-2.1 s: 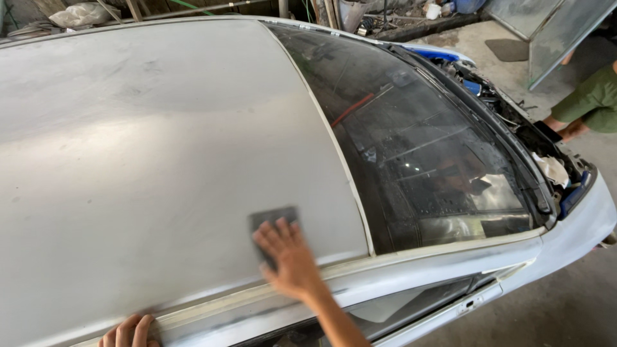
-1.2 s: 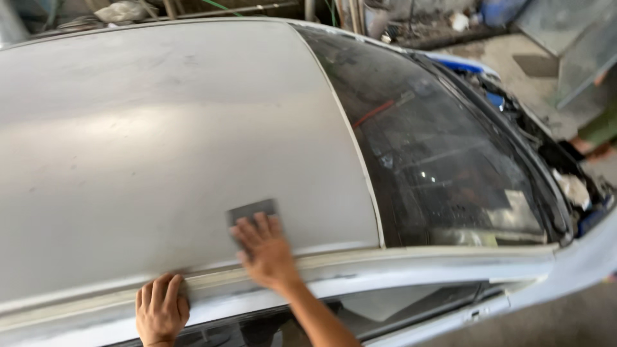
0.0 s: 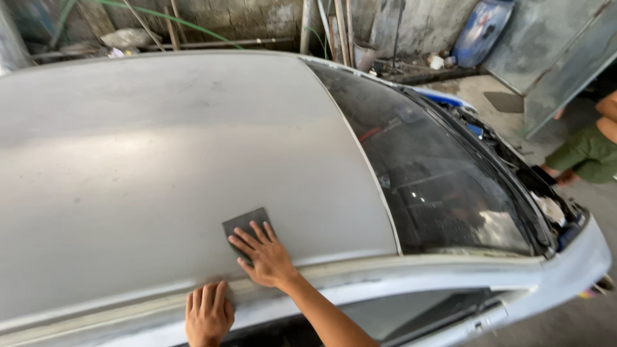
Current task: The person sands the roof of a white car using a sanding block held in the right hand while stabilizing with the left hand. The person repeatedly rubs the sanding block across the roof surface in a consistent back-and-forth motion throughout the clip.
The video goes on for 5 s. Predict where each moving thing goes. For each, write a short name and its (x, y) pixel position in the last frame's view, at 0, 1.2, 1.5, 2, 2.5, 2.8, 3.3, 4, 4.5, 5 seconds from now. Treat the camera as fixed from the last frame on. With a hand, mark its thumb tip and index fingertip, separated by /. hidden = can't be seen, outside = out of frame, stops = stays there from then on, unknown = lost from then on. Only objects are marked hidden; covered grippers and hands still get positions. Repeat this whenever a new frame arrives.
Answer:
dark gray sandpaper pad: (251, 236) (243, 228) (362, 217) (356, 213) (312, 195) (306, 235) (341, 227) (292, 234) (349, 229) (380, 185)
left hand: (223, 295)/(223, 279) (204, 316)/(206, 296) (203, 315)/(207, 296) (210, 301)/(210, 285) (217, 301)/(218, 283) (219, 300)/(220, 282) (217, 302)/(217, 284) (208, 304)/(210, 285) stops
right hand: (240, 257)/(233, 234) (236, 254)/(228, 234) (343, 227)/(348, 207) (339, 224)/(340, 205) (301, 208)/(300, 192) (292, 252)/(293, 228) (329, 241)/(328, 218) (284, 257)/(277, 235) (329, 239)/(334, 216) (375, 193)/(381, 178)

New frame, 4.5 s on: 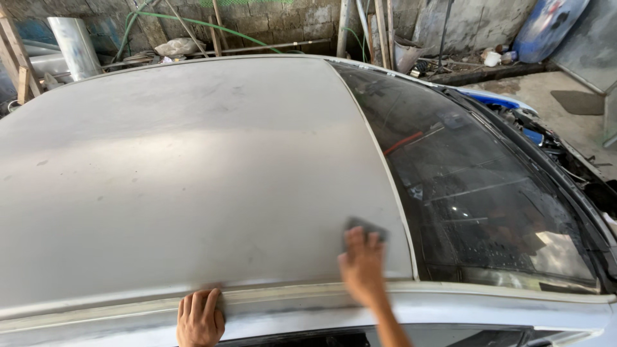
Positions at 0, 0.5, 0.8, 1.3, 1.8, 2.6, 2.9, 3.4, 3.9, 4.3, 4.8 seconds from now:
dark gray sandpaper pad: (364, 242) (402, 196) (301, 241) (342, 198) (346, 207) (251, 207) (305, 228) (265, 211) (316, 233) (296, 247) (310, 246)
right hand: (341, 252)/(349, 227) (396, 204)/(404, 188) (298, 258)/(295, 230) (360, 199)/(350, 193) (372, 209)/(364, 210) (255, 224)/(262, 202) (283, 241)/(291, 219) (268, 231)/(270, 207) (309, 258)/(306, 235) (294, 269)/(288, 246) (305, 271)/(300, 246)

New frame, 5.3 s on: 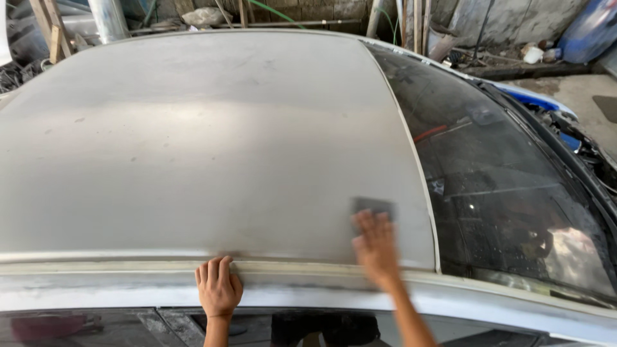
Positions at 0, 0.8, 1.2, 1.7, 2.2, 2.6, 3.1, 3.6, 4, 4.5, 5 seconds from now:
dark gray sandpaper pad: (372, 222) (293, 222) (373, 225) (409, 203) (376, 185) (288, 236) (343, 210) (408, 193) (347, 175) (309, 185) (267, 219)
right hand: (352, 239)/(353, 215) (291, 245)/(285, 224) (354, 241)/(355, 218) (383, 210)/(385, 191) (359, 198)/(358, 181) (287, 258)/(282, 235) (329, 223)/(329, 203) (383, 199)/(390, 183) (328, 190)/(333, 172) (304, 206)/(302, 188) (268, 236)/(261, 218)

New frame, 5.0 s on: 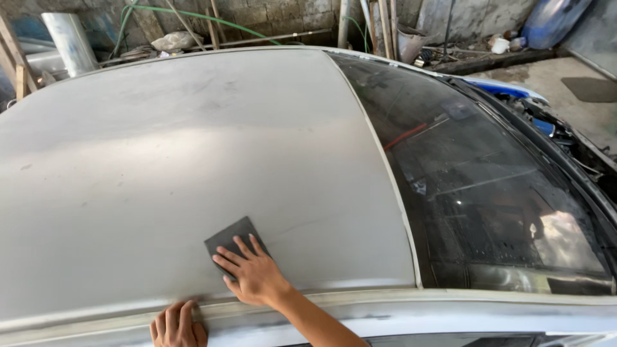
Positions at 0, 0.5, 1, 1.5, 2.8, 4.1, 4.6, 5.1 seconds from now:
dark gray sandpaper pad: (237, 248) (284, 249) (391, 221) (303, 207) (357, 252) (177, 245) (266, 258) (370, 254)
left hand: (192, 317)/(194, 298) (190, 317)/(195, 298) (192, 316)/(195, 298) (191, 315)/(194, 299) (191, 316)/(196, 299) (188, 292)/(147, 280) (278, 286)/(281, 251) (374, 286)/(381, 257)
right hand: (239, 267)/(231, 248) (283, 274)/(275, 251) (382, 230)/(383, 211) (292, 230)/(290, 208) (342, 274)/(339, 247) (192, 254)/(187, 255) (395, 259)/(402, 243) (411, 271)/(409, 255)

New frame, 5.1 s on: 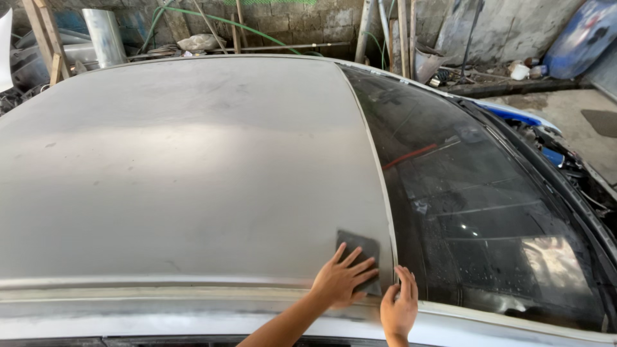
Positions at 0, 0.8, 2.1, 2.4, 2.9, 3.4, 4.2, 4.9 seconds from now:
dark gray sandpaper pad: (359, 261) (300, 247) (354, 230) (253, 219) (235, 211) (280, 197) (297, 254) (298, 262)
left hand: (359, 293)/(369, 266) (310, 275)/(320, 247) (361, 255)/(368, 232) (278, 240)/(281, 214) (266, 233)/(267, 207) (305, 219)/(308, 195) (312, 280)/(316, 248) (312, 292)/(319, 264)
right hand: (397, 283)/(397, 267) (388, 287)/(387, 268) (388, 282)/(387, 263) (390, 282)/(389, 263) (392, 281)/(398, 261) (389, 277)/(399, 259) (556, 328)/(580, 309) (396, 275)/(399, 257)

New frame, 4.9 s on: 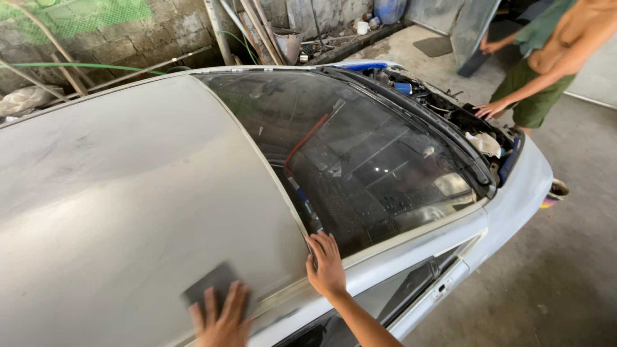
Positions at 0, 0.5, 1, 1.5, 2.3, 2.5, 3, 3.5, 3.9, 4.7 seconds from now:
dark gray sandpaper pad: (218, 294) (260, 258) (209, 301) (177, 284) (257, 273) (196, 269) (209, 263) (182, 290) (244, 278) (208, 242)
left hand: (246, 312)/(239, 284) (284, 277)/(280, 247) (248, 316)/(239, 284) (220, 292)/(208, 265) (281, 292)/(272, 263) (229, 282)/(217, 259) (237, 283)/(226, 258) (217, 298)/(203, 273) (270, 300)/(268, 270) (234, 260)/(226, 240)
right hand: (312, 253)/(307, 236) (415, 223)/(422, 208) (312, 263)/(311, 240) (317, 265)/(317, 242) (318, 265)/(316, 243) (319, 266)/(316, 243) (318, 267)/(314, 244) (403, 222)/(407, 210) (319, 262)/(316, 240) (319, 264)/(316, 240)

